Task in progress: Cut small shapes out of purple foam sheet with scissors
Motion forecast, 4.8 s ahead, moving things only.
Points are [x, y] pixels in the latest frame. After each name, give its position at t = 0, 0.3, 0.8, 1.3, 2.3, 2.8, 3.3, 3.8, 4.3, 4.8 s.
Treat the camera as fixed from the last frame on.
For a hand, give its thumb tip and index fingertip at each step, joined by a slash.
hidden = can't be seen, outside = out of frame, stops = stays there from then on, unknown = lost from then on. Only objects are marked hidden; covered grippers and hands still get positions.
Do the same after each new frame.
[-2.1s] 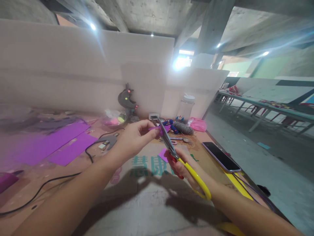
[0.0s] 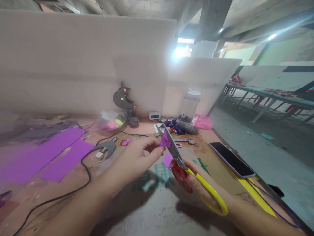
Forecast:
small purple foam piece: [165, 140] [165, 141] [165, 144] stops
left hand: [163, 148]/[164, 154] [163, 143]/[161, 151] [166, 144]/[162, 154] [166, 144]/[163, 154] [166, 149]/[161, 157] [167, 148]/[163, 158] [166, 149]/[161, 157] [163, 145]/[161, 154] [177, 150]/[171, 154] [172, 145]/[166, 153]
right hand: [188, 177]/[172, 169] [187, 177]/[171, 172] [183, 175]/[170, 171] [184, 173]/[171, 171] [186, 186]/[171, 173] [186, 183]/[171, 173] [186, 182]/[171, 173] [184, 181]/[169, 173] [185, 177]/[169, 161] unknown

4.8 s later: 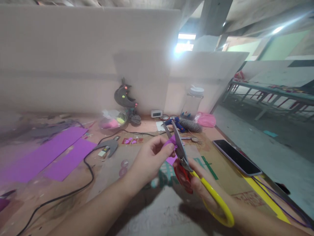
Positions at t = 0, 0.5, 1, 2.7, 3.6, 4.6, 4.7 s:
left hand: [177, 144]/[171, 151] [176, 147]/[171, 154] [175, 147]/[169, 155] [171, 144]/[174, 144] [168, 141]/[167, 149] [166, 141]/[164, 149] [167, 142]/[164, 149]

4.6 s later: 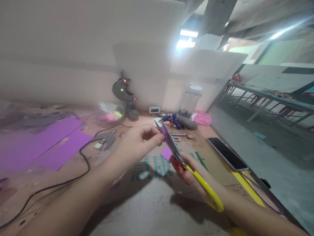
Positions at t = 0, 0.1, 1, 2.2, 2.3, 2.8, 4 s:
left hand: [164, 135]/[161, 142] [164, 135]/[161, 142] [172, 140]/[170, 147] [172, 139]/[168, 147] [171, 138]/[167, 146] [169, 137]/[167, 145] [162, 132]/[160, 140]

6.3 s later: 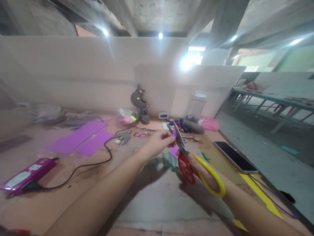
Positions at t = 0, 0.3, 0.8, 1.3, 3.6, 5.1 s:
scissors with yellow and red handles: [189, 157] [188, 160] [187, 168] hidden [188, 169] hidden
small purple foam piece: [174, 134] [172, 134] [172, 140] [173, 140] [172, 141] [172, 143]
left hand: [177, 137]/[173, 142] [177, 140]/[173, 145] [177, 147]/[172, 152] [176, 144]/[173, 148] [173, 142]/[171, 148] [172, 144]/[169, 149]
right hand: [186, 154]/[181, 164] [187, 157]/[181, 168] [186, 168]/[177, 167] unknown

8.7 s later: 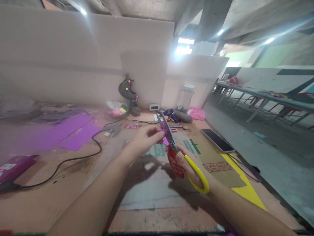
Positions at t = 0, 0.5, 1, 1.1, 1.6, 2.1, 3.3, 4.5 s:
scissors with yellow and red handles: hidden hidden [177, 151] [177, 150] [176, 151] [175, 152] [176, 152] [182, 147]
small purple foam piece: [164, 132] [163, 131] [162, 129] [162, 129] [161, 129] [159, 129] [160, 128] [127, 127]
left hand: [167, 132]/[162, 139] [165, 130]/[162, 137] [163, 129]/[160, 135] [162, 128]/[159, 135] [160, 126]/[159, 133] [158, 125]/[157, 131] [159, 126]/[157, 131] [130, 125]/[127, 128]

